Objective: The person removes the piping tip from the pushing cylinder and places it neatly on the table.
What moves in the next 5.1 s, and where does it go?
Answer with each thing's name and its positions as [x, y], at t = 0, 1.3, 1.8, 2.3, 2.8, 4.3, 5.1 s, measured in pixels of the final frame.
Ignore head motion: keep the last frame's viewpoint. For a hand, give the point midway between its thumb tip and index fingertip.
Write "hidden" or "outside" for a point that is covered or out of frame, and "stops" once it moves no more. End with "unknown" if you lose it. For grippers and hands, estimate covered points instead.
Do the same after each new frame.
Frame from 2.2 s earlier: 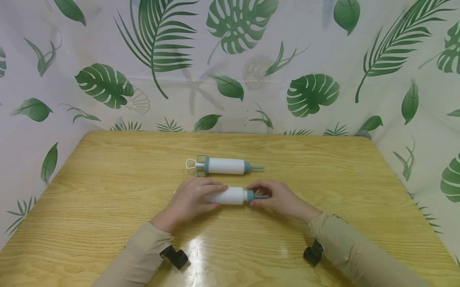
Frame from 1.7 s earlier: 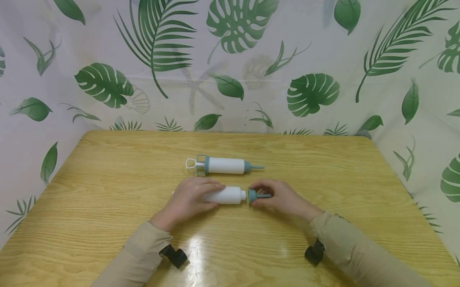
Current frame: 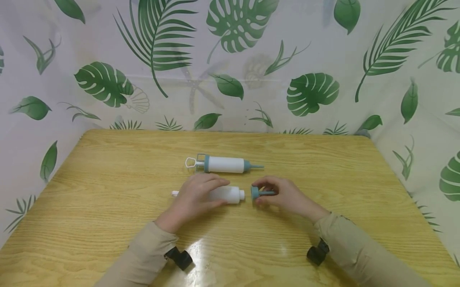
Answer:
narrow teal piping tip: [267, 193] [263, 195] [262, 194] [257, 192] [252, 192] stops
left hand: [235, 189] [255, 192] stops

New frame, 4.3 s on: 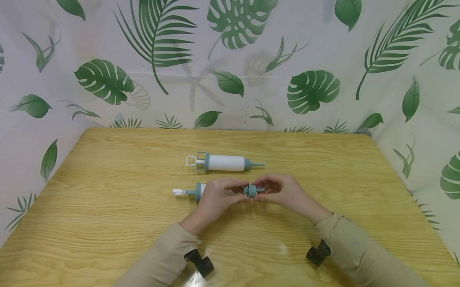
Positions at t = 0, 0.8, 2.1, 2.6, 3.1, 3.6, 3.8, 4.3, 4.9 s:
narrow teal piping tip: [254, 191] [251, 189] [261, 189] [259, 191] [260, 197] [260, 197] [261, 197] [261, 196] [262, 186]
teal screw collar ring: [252, 191] [259, 189] [279, 190] [280, 192] [281, 194] stops
left hand: [255, 188] [255, 186] [265, 185] [266, 188] [263, 194] [261, 195] [261, 195] [261, 187] [242, 156]
right hand: [259, 187] [265, 185] [284, 186] [284, 188] [285, 189] [284, 191] [284, 191] [282, 189] [266, 169]

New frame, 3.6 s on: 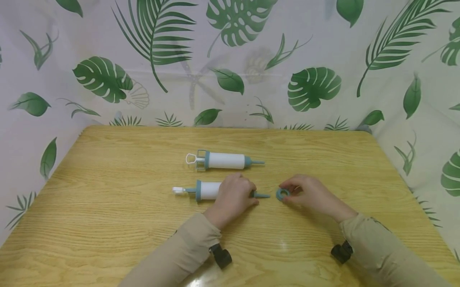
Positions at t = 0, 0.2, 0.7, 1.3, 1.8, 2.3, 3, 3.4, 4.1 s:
narrow teal piping tip: [261, 195] [261, 196] [261, 194] [263, 184] stops
left hand: [262, 193] [262, 193] [261, 185] [243, 155] [239, 153] [236, 158] stops
right hand: [285, 189] [285, 189] [283, 187] [267, 167] [254, 157] [250, 159] stops

